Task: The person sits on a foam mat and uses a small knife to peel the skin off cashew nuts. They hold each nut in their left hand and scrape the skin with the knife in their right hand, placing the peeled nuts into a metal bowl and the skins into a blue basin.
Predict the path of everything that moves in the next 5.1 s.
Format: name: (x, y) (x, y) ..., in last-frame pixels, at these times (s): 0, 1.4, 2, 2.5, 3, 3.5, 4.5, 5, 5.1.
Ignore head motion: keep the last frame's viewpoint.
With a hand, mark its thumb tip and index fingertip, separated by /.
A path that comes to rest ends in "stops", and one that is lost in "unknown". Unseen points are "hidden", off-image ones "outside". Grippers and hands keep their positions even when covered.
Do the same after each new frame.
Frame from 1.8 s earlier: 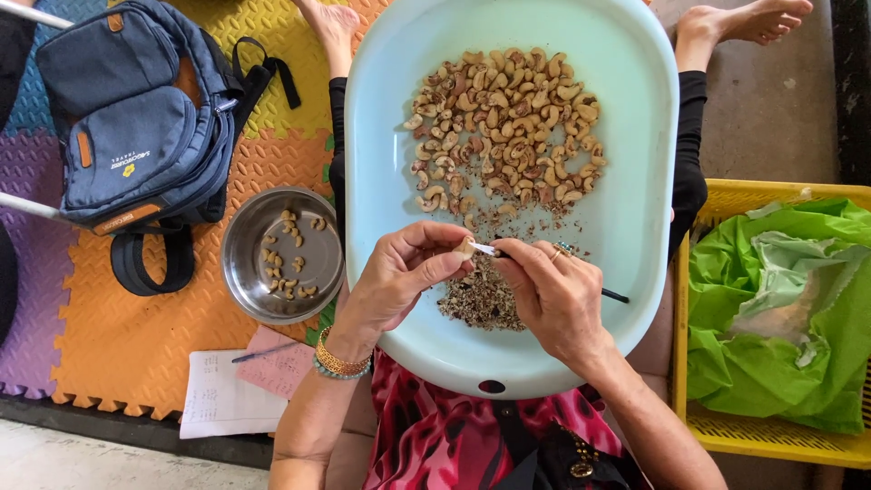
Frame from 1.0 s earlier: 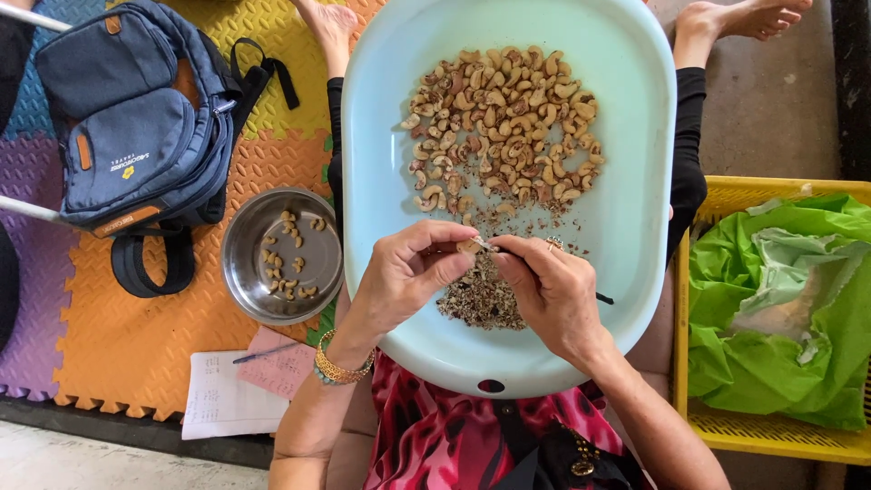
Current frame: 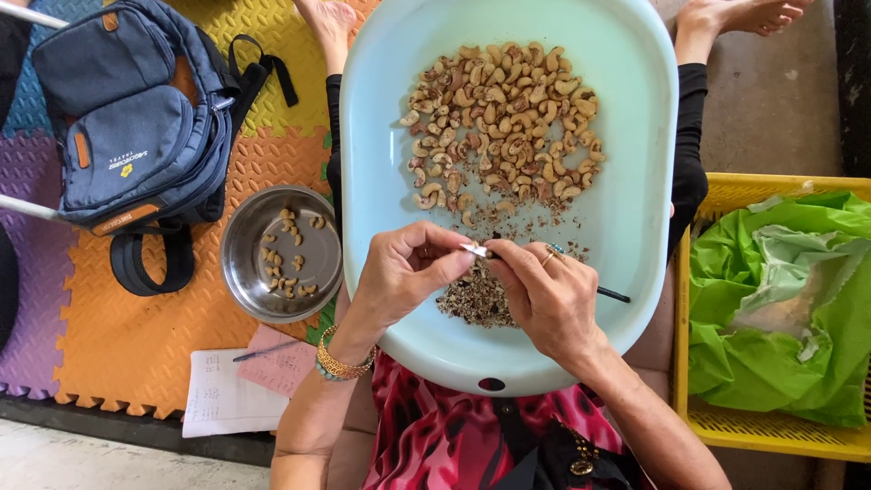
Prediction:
cashew nut: (467, 250) (459, 251) (482, 277) (463, 246) (465, 251) (469, 258) (471, 247) (469, 250) (488, 271)
left hand: (469, 262)/(466, 246) (465, 263)/(459, 245) (476, 296)/(472, 273) (464, 263)/(459, 238) (469, 270)/(459, 246) (469, 273)/(468, 253) (465, 257)/(469, 243) (466, 258)/(469, 245) (474, 268)/(484, 261)

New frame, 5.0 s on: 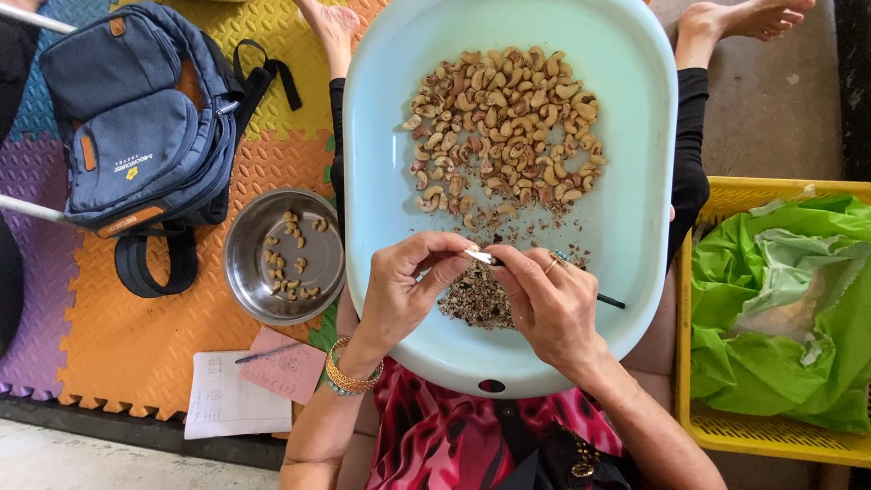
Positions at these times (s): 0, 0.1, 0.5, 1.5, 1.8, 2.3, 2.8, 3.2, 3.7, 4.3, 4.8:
small black-handled knife: (493, 260) (495, 250) (516, 244) (549, 238) (547, 238) (545, 241) (543, 242) (540, 240) (537, 244) (539, 256) (514, 254)
cashew nut: (470, 253) (488, 274) (465, 255) (299, 244) (300, 231) hidden hidden hidden hidden hidden hidden
cashew nut: hidden hidden hidden hidden hidden hidden hidden (465, 190) (511, 245) (505, 245) (494, 242)
left hand: (466, 262)/(469, 248) (474, 272)/(484, 264) (454, 254)/(464, 252) (291, 252)/(290, 236) (281, 249)/(265, 225) (421, 179)/(430, 180) (427, 175)/(431, 178) (468, 196)/(471, 187) (495, 245)/(500, 220) (499, 247)/(504, 225) (482, 244)/(491, 219)
right hand: (501, 263)/(491, 248) (507, 256)/(492, 243) (531, 250)/(513, 238) (552, 244)/(531, 239) (550, 243)/(530, 237) (550, 245)/(528, 239) (548, 247)/(527, 241) (545, 243)/(524, 238) (514, 255)/(516, 235) (511, 262)/(517, 249) (520, 256)/(505, 242)

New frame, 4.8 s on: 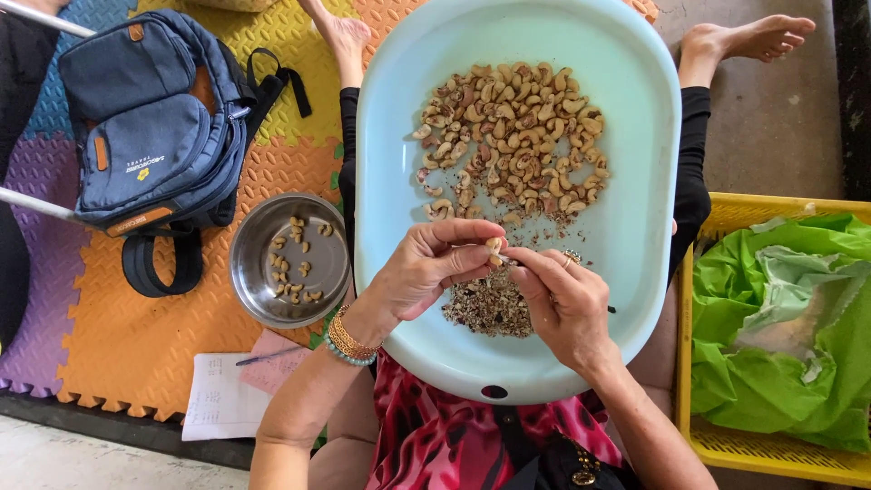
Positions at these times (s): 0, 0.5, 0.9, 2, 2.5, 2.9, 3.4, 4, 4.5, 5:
small black-handled knife: (514, 263) (507, 264) (507, 266) (511, 261) (504, 264) (497, 275) (497, 265) (496, 265) (514, 264) (529, 252)
cashew nut: (495, 250) (488, 255) (487, 258) (480, 257) (475, 260) (476, 263) (473, 259) (471, 262) (468, 255) (495, 264)
left hand: (484, 252)/(492, 228) (479, 264)/(488, 234) (478, 267)/(487, 236) (471, 264)/(482, 235) (467, 267)/(480, 238) (466, 268)/(482, 238) (462, 265)/(475, 237) (464, 270)/(475, 243) (455, 256)/(473, 236) (481, 271)/(491, 255)
right hand: (520, 265)/(506, 250) (513, 267)/(502, 253) (514, 269)/(503, 255) (519, 264)/(509, 252) (510, 267)/(501, 255) (513, 273)/(493, 270) (505, 273)/(495, 259) (507, 267)/(500, 253) (511, 274)/(507, 252) (507, 258)/(503, 263)

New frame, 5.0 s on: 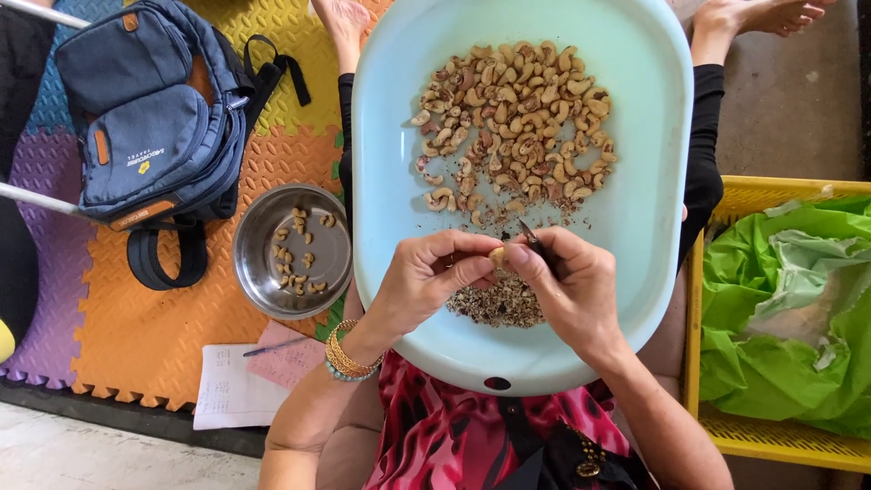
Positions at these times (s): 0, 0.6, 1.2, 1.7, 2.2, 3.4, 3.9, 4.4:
small black-handled knife: (535, 242) (530, 255) (500, 266) (500, 265) (503, 260) (500, 265) stops
cashew nut: (499, 255) (485, 250) (477, 251) stops
left hand: (485, 262)/(495, 245) (468, 255)/(481, 238) (462, 253)/(476, 238) (467, 257)/(479, 240) (468, 262)/(480, 245) (473, 263)/(487, 241) (462, 257)/(478, 237) (464, 262)/(480, 244)
right hand: (512, 249)/(508, 254) (510, 258)/(503, 245) (505, 269)/(490, 255) (506, 268)/(494, 258) (510, 259)/(500, 243) (516, 264)/(494, 263) (507, 270)/(493, 257) (506, 271)/(494, 261)

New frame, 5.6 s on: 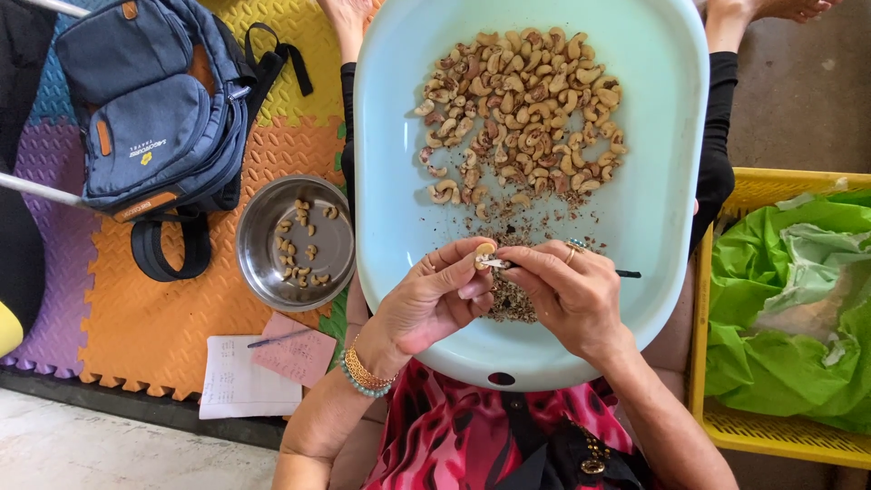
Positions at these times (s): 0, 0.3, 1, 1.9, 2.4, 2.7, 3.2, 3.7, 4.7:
small black-handled knife: (505, 264) (507, 261) (524, 268) (499, 264) (501, 261) (501, 261) (497, 250) (507, 250) (496, 252)
cashew nut: (485, 255) (487, 255) (494, 253) (473, 247) (474, 250) (477, 249) (470, 246) (475, 247) (470, 240)
left hand: (472, 261)/(489, 242) (476, 261)/(492, 243) (482, 263)/(490, 245) (468, 257)/(464, 249) (470, 260)/(464, 252) (467, 257)/(473, 254) (462, 251)/(461, 246) (460, 249)/(458, 236) (459, 248)/(462, 231)
right hand: (512, 266)/(504, 253) (515, 260)/(509, 244) (505, 263)/(502, 256) (506, 270)/(494, 253) (505, 267)/(497, 251) (505, 264)/(495, 249) (506, 255)/(499, 237) (488, 254)/(487, 240) (504, 257)/(490, 243)

